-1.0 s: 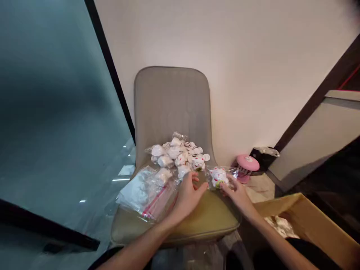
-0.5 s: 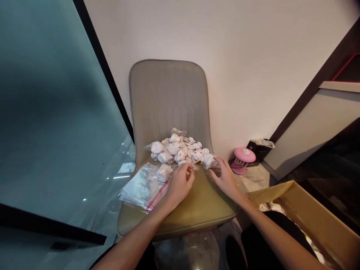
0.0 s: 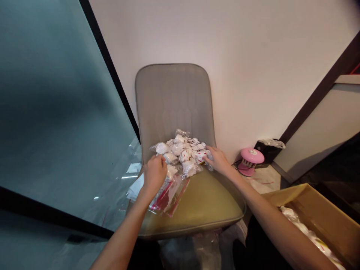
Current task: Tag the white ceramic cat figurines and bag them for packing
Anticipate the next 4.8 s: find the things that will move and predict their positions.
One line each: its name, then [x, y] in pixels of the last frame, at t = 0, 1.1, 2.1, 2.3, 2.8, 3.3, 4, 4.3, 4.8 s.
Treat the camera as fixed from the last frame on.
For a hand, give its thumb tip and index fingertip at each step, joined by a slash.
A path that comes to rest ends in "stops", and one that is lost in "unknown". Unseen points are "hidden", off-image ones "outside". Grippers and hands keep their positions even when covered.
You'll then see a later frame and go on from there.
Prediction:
bagged white ceramic cat figurine: [207, 157] hidden [215, 162] stops
white ceramic cat figurine: hidden [209, 162] [208, 194] [224, 185] [242, 184] [232, 189] [179, 217] [171, 207] [176, 194]
clear self-seal plastic bag: hidden [175, 192] [188, 196] [199, 186] [223, 190] [200, 197] [149, 223] [143, 211] [157, 189]
left hand: [163, 162]/[165, 162] [163, 188]/[164, 189] [183, 181]/[181, 184] [184, 173]/[184, 177] [210, 181]/[213, 189] [194, 179]/[191, 181] [149, 195]/[143, 199] [143, 188]/[142, 190] [152, 175]/[152, 177]
right hand: [204, 156]/[204, 148] [207, 162]/[210, 154] [209, 190]/[205, 190] [226, 180]/[215, 182] [245, 173]/[224, 177] [233, 185]/[224, 183] [177, 211]/[173, 214] [170, 197]/[168, 206] [175, 184]/[174, 192]

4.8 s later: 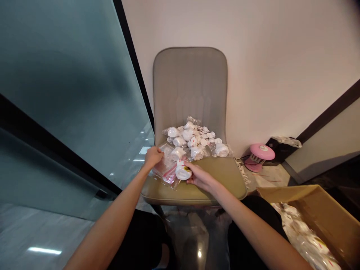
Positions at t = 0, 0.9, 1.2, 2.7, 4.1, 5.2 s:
white ceramic cat figurine: [183, 170] [190, 168] [223, 155] [244, 165] [225, 168] [215, 171]
clear self-seal plastic bag: [166, 167] [152, 144] [198, 160] [221, 188] [212, 182] [201, 181]
left hand: [162, 155]/[162, 156] [146, 135]/[148, 137] [186, 141]/[187, 145] [221, 187]/[219, 181] [210, 173]/[211, 174] [205, 172]/[207, 168]
right hand: [183, 162]/[181, 169] [188, 165]/[188, 164] [224, 150]/[219, 150] [250, 160]/[246, 157] [234, 165]/[229, 164] [222, 168]/[217, 166]

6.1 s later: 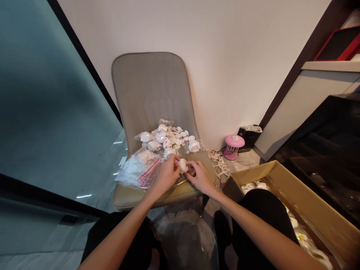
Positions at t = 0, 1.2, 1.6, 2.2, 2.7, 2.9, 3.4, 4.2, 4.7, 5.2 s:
white ceramic cat figurine: [183, 165] [175, 167] [172, 169] [170, 171] [170, 171] [170, 171] [172, 170] [180, 168] [176, 170] [175, 170]
clear self-seal plastic bag: [179, 174] [168, 177] [167, 177] [166, 179] [170, 178] [171, 178] [172, 176] [179, 174] [176, 175] [175, 174]
left hand: [178, 166]/[180, 162] [168, 157]/[170, 154] [159, 157]/[163, 154] [158, 157]/[163, 156] [160, 159]/[165, 157] [163, 160]/[167, 159] [167, 160]/[170, 159] [168, 159]/[171, 159] [168, 159]/[171, 158] [167, 162]/[170, 161]
right hand: [187, 174]/[185, 166] [181, 170]/[179, 166] [180, 171]/[178, 168] [174, 177]/[175, 169] [180, 176]/[179, 164] [182, 177]/[177, 172] [174, 181]/[172, 162] [188, 171]/[184, 166] [181, 179]/[183, 172] [182, 175]/[182, 171]

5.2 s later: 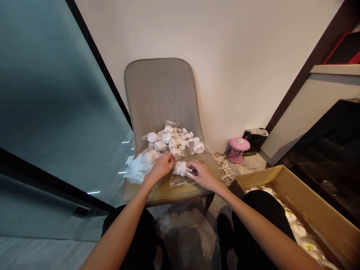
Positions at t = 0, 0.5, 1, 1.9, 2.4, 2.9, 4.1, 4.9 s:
white ceramic cat figurine: [181, 169] [180, 168] [179, 170] [184, 168] [190, 170] [192, 166] [195, 166] [194, 162]
clear self-seal plastic bag: [181, 173] [180, 172] [179, 172] [188, 171] [193, 174] [194, 169] [196, 172] [196, 168]
left hand: [172, 161]/[175, 160] [170, 163]/[174, 162] [172, 163]/[175, 162] [182, 161]/[183, 162] [188, 165]/[192, 164] [204, 186]/[196, 166] [192, 174]/[187, 171] [192, 171]/[188, 170]
right hand: [187, 174]/[187, 170] [182, 175]/[185, 168] [181, 175]/[184, 171] [197, 166]/[193, 154] [199, 167]/[198, 167] [202, 169]/[202, 165] [201, 173]/[202, 172] [201, 170]/[205, 169]

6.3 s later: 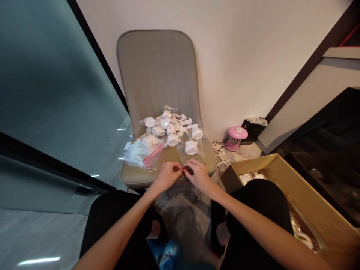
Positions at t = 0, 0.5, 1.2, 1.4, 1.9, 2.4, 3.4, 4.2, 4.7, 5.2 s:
thin pink adhesive backing strip: hidden hidden hidden hidden hidden hidden [187, 175] [212, 155] [230, 140] [230, 143]
left hand: [183, 170]/[185, 172] [182, 171]/[184, 173] [182, 172]/[184, 174] [181, 173]/[184, 175] [181, 171]/[182, 176] [182, 169]/[181, 175] [180, 171]/[180, 176] [180, 171]/[180, 174] [181, 170]/[181, 173] [178, 156]/[175, 167]
right hand: [185, 170]/[182, 169] [186, 169]/[183, 169] [184, 172]/[181, 171] [184, 172]/[182, 172] [186, 173]/[184, 174] [186, 174]/[184, 175] [191, 174]/[189, 174] [213, 157]/[211, 156] [234, 139]/[235, 139] [238, 135]/[238, 137]

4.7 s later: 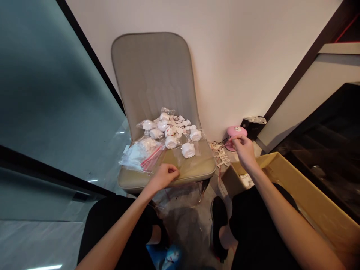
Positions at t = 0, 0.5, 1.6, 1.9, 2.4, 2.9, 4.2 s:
thin pink adhesive backing strip: [228, 141] [228, 144] [191, 155] [193, 152] [202, 145] hidden hidden
left hand: [180, 173]/[179, 176] [176, 159]/[173, 170] [190, 157]/[193, 158] [190, 159]/[189, 163] [185, 160]/[184, 166] [181, 161]/[178, 171] [180, 163]/[178, 172]
right hand: [232, 140]/[233, 140] [235, 136]/[236, 138] [194, 152]/[195, 147] [194, 150]/[196, 146] [203, 147]/[203, 145] [204, 162]/[198, 164] [199, 173]/[200, 178]

